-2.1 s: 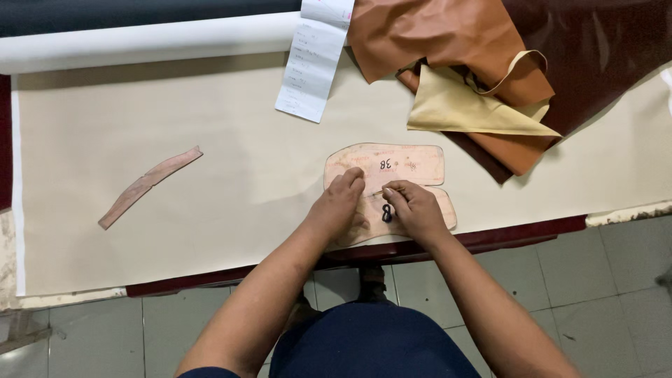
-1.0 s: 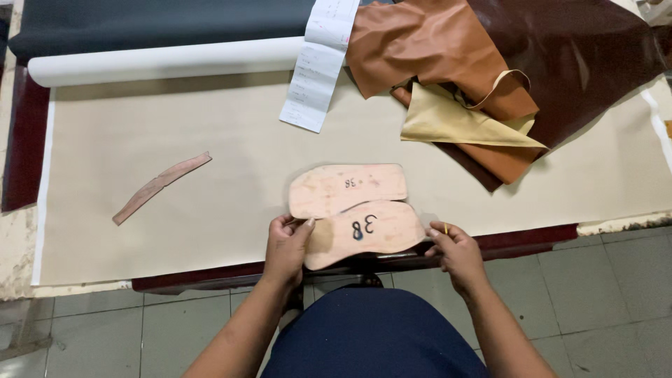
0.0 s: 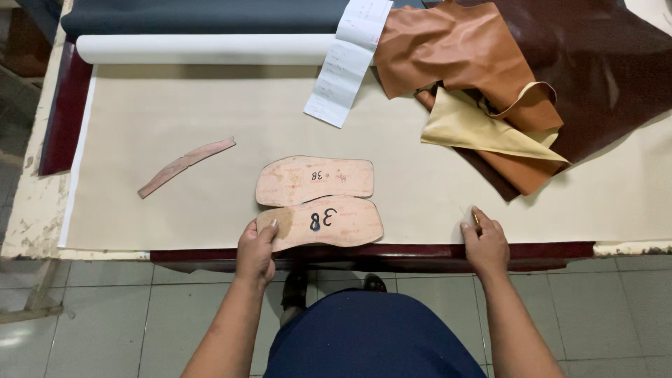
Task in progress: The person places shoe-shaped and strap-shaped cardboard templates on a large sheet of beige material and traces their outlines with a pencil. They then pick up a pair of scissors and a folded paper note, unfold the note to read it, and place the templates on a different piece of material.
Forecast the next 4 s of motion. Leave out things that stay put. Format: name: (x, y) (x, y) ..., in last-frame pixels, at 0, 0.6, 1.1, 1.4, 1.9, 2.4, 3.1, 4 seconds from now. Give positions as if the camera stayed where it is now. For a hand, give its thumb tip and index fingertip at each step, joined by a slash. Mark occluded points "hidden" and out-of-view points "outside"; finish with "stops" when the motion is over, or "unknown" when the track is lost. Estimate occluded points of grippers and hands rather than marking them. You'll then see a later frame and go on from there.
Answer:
pair of shoe-shaped cardboard templates marked 38: (318, 202) (308, 194) (304, 186) (310, 181) (333, 182) (337, 190) stops
thin yellow pencil: (476, 218) (464, 213) (458, 206) (489, 200) (485, 209) (489, 216) (487, 190) (481, 173)
left hand: (276, 216)/(276, 209) (265, 210)/(266, 202) (260, 201)/(264, 195) (268, 197)/(271, 192) (291, 199)/(293, 194) (295, 209)/(297, 203) stops
right hand: (463, 222)/(476, 206) (452, 218)/(464, 201) (446, 211)/(459, 195) (475, 197)/(465, 198) (474, 207)/(473, 203) (473, 215)/(473, 213) (471, 187)/(471, 186) (465, 173)/(465, 173)

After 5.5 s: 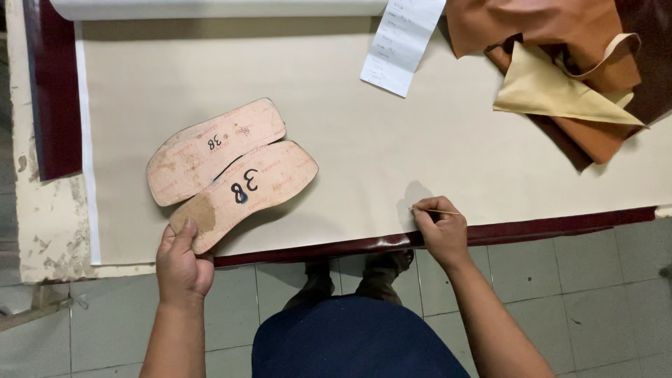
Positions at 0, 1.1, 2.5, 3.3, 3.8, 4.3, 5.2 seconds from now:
pair of shoe-shaped cardboard templates marked 38: (229, 168) (227, 170) (140, 154) (126, 158) (126, 157) (124, 158) (199, 174)
strap-shaped cardboard template: (255, 140) (255, 140) (255, 140) (255, 140) (255, 140) (255, 140) (316, 187)
thin yellow pencil: (436, 211) (430, 161) (277, 217) (277, 169) (276, 171) (305, 177) (354, 189)
left hand: (185, 220)/(192, 210) (186, 223)/(188, 211) (110, 205)/(81, 207) (91, 209)/(72, 214) (93, 209)/(72, 215) (88, 210)/(71, 217) (141, 218)/(134, 213)
right hand: (417, 210)/(416, 208) (411, 160)/(414, 160) (263, 223)/(264, 217) (259, 170)/(263, 166) (260, 172)/(264, 172) (293, 166)/(282, 166) (342, 201)/(354, 201)

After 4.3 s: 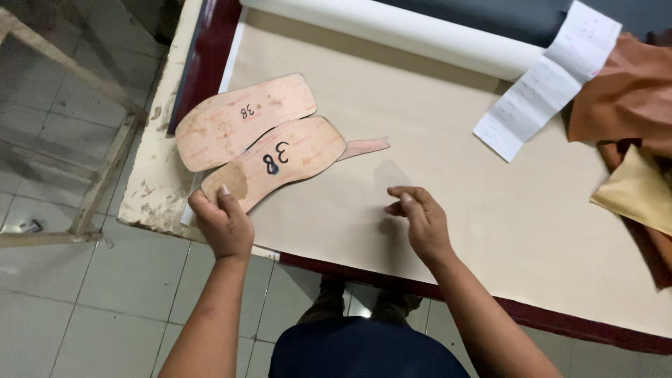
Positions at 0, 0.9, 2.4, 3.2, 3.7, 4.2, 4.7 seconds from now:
pair of shoe-shaped cardboard templates marked 38: (259, 136) (345, 185) (480, 153) stops
strap-shaped cardboard template: (363, 147) (406, 220) (301, 125) stops
thin yellow pencil: (408, 208) (450, 235) (318, 145) outside outside outside outside
beige material roll with white backing: (410, 31) (410, 31) (410, 31) outside outside outside outside
left hand: (221, 174)/(203, 175) (266, 197)/(256, 190) (240, 169)/(247, 139) (276, 168)/(280, 146) (273, 150)/(281, 145) (283, 136)/(282, 123) (264, 183)/(274, 161)
right hand: (406, 195)/(393, 190) (437, 243)/(444, 247) (296, 138)/(312, 129) outside outside outside (349, 13)/outside

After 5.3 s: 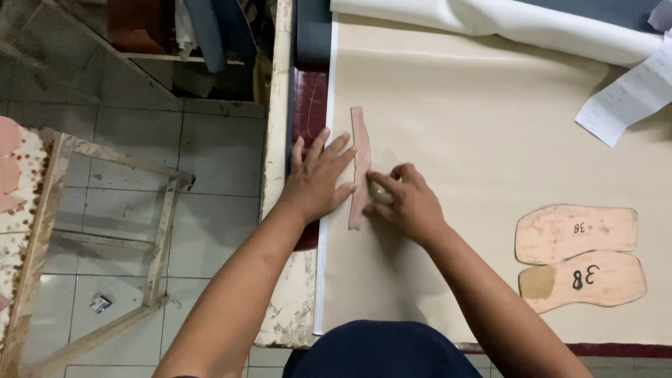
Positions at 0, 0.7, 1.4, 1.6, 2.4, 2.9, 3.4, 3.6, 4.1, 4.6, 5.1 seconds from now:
strap-shaped cardboard template: (361, 168) (358, 148) (358, 145) (358, 146) (361, 144) (363, 136) (365, 131) (362, 134) (365, 135) (365, 127) (365, 129)
thin yellow pencil: (378, 192) hidden hidden hidden hidden hidden hidden (357, 138) (353, 88) (358, 64) (371, 99)
left hand: (360, 187)/(361, 141) (346, 155)/(358, 127) (357, 169)/(359, 128) (355, 169)/(359, 129) (354, 168)/(368, 133) (375, 185)/(372, 154) (379, 198)/(376, 181) (369, 186)/(373, 148) (367, 174)/(363, 158) (362, 168)/(364, 138) (360, 158)/(362, 134)
right hand: (360, 205)/(362, 165) (361, 180)/(355, 143) (350, 185)/(357, 140) (350, 187)/(358, 142) (353, 185)/(360, 142) (368, 128)/(371, 125) (349, 156)/(352, 154) (354, 135)/(359, 131) (341, 71)/(348, 74) (349, 51)/(351, 53) (367, 92)/(368, 91)

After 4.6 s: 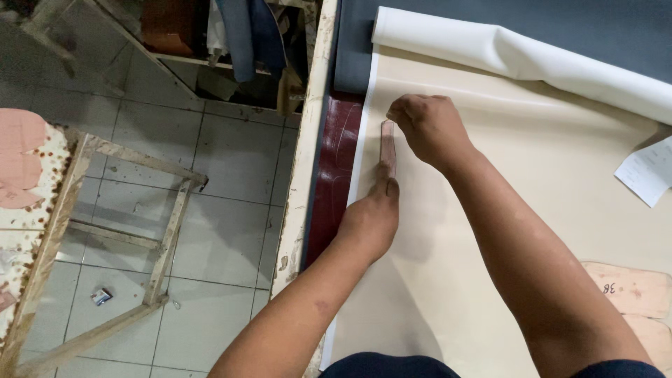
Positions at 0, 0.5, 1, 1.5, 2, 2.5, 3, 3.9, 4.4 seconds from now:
strap-shaped cardboard template: (387, 170) (387, 171) (387, 186) (388, 188) (388, 188) (385, 188) (406, 193) (403, 189) (402, 189)
thin yellow pencil: (390, 116) (399, 150) (380, 239) (377, 254) (369, 248) (423, 203) hidden hidden hidden
left hand: (380, 211)/(385, 181) (379, 201)/(383, 176) (373, 235)/(377, 190) (370, 219)/(377, 192) (367, 206)/(378, 191) (369, 217)/(371, 167) (396, 231)/(401, 185) (390, 230)/(397, 187) (389, 229)/(396, 186)
right hand: (382, 103)/(383, 103) (395, 143)/(397, 142) (387, 243)/(388, 242) (383, 261)/(384, 257) (370, 246)/(371, 243) (421, 203)/(420, 198) (405, 244)/(418, 206) (400, 240)/(414, 204) (398, 240)/(413, 204)

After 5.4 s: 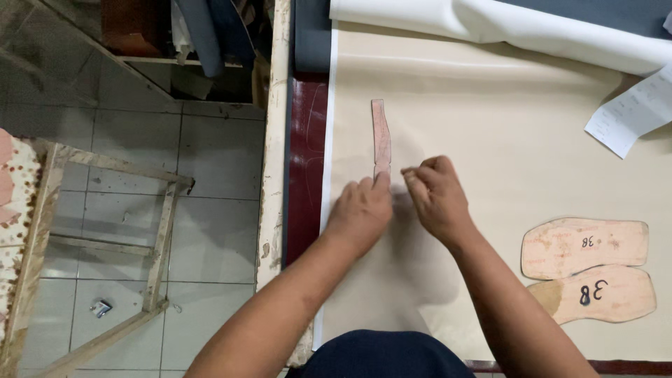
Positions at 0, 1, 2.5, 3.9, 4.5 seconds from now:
strap-shaped cardboard template: (382, 162) (382, 150) (383, 164) (403, 168) (402, 164)
thin yellow pencil: (406, 171) (374, 98) (384, 229) (417, 192) (418, 192)
left hand: (374, 203)/(380, 185) (372, 194)/(382, 149) (376, 204)/(380, 159) (390, 204)/(396, 153) (392, 201)/(395, 151)
right hand: (400, 172)/(397, 162) (364, 80)/(365, 81) (392, 236)/(390, 230) (405, 208)/(413, 176) (408, 204)/(411, 172)

